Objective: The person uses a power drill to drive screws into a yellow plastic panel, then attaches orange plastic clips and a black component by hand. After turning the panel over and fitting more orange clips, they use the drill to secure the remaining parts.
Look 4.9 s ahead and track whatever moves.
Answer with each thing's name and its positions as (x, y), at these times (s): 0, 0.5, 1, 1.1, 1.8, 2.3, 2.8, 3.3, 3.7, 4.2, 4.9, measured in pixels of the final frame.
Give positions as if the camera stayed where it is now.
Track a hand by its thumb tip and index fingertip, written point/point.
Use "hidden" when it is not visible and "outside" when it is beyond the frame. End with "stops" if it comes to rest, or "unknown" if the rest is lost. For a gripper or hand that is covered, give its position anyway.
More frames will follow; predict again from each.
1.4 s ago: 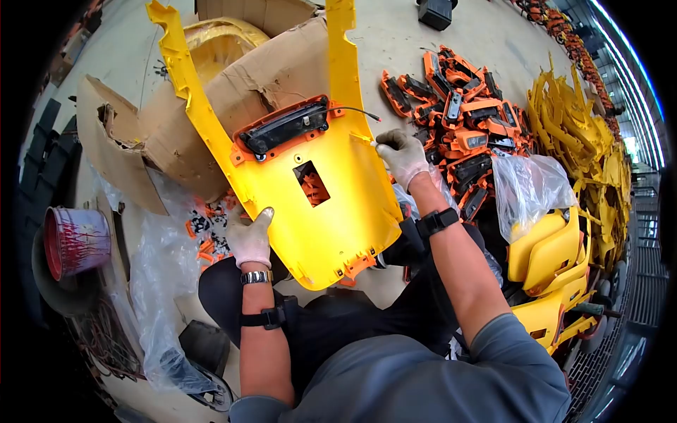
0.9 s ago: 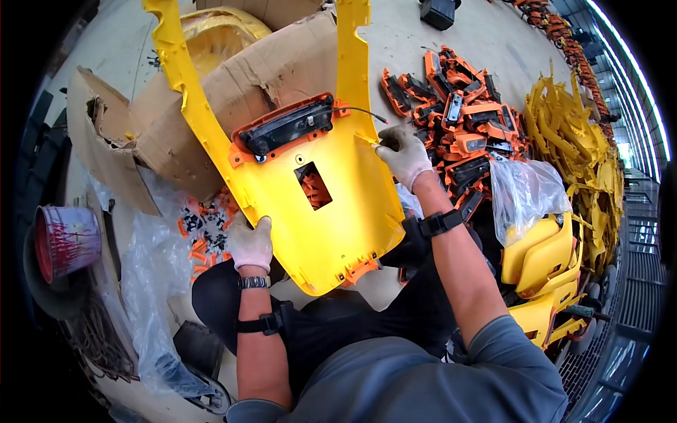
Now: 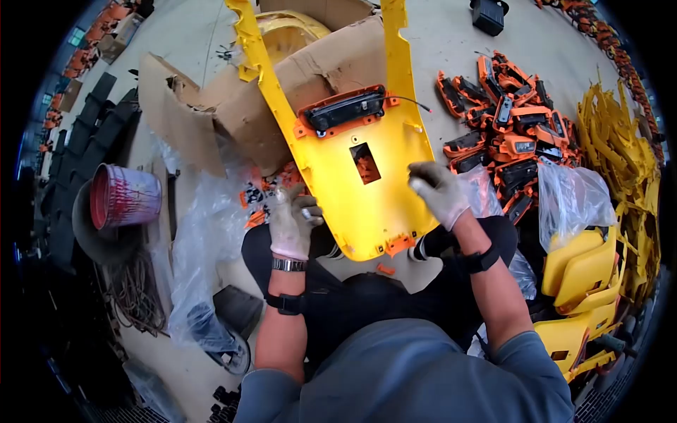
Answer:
yellow plastic panel with black and orange light: (363, 157) (363, 157) (363, 157) (365, 156) (357, 156) (360, 155) (358, 156) (359, 155) (357, 153) (368, 123) (426, 121)
left hand: (277, 189)/(302, 187) (348, 225)/(361, 222) (335, 221)/(333, 213) (312, 207)/(311, 199) (294, 174)/(290, 172) (309, 171)/(302, 170) (310, 166)/(299, 161) (310, 163)/(300, 162) (322, 185)/(319, 181) (339, 186)/(333, 169) (400, 190)/(402, 176)
right hand: (412, 183)/(411, 167) (368, 253)/(365, 240) (387, 213)/(383, 197) (425, 187)/(431, 164) (435, 189)/(435, 180) (435, 203)/(435, 177) (436, 204)/(435, 179) (437, 196)/(434, 183) (439, 184)/(432, 176) (484, 218)/(492, 191) (446, 261)/(449, 238)

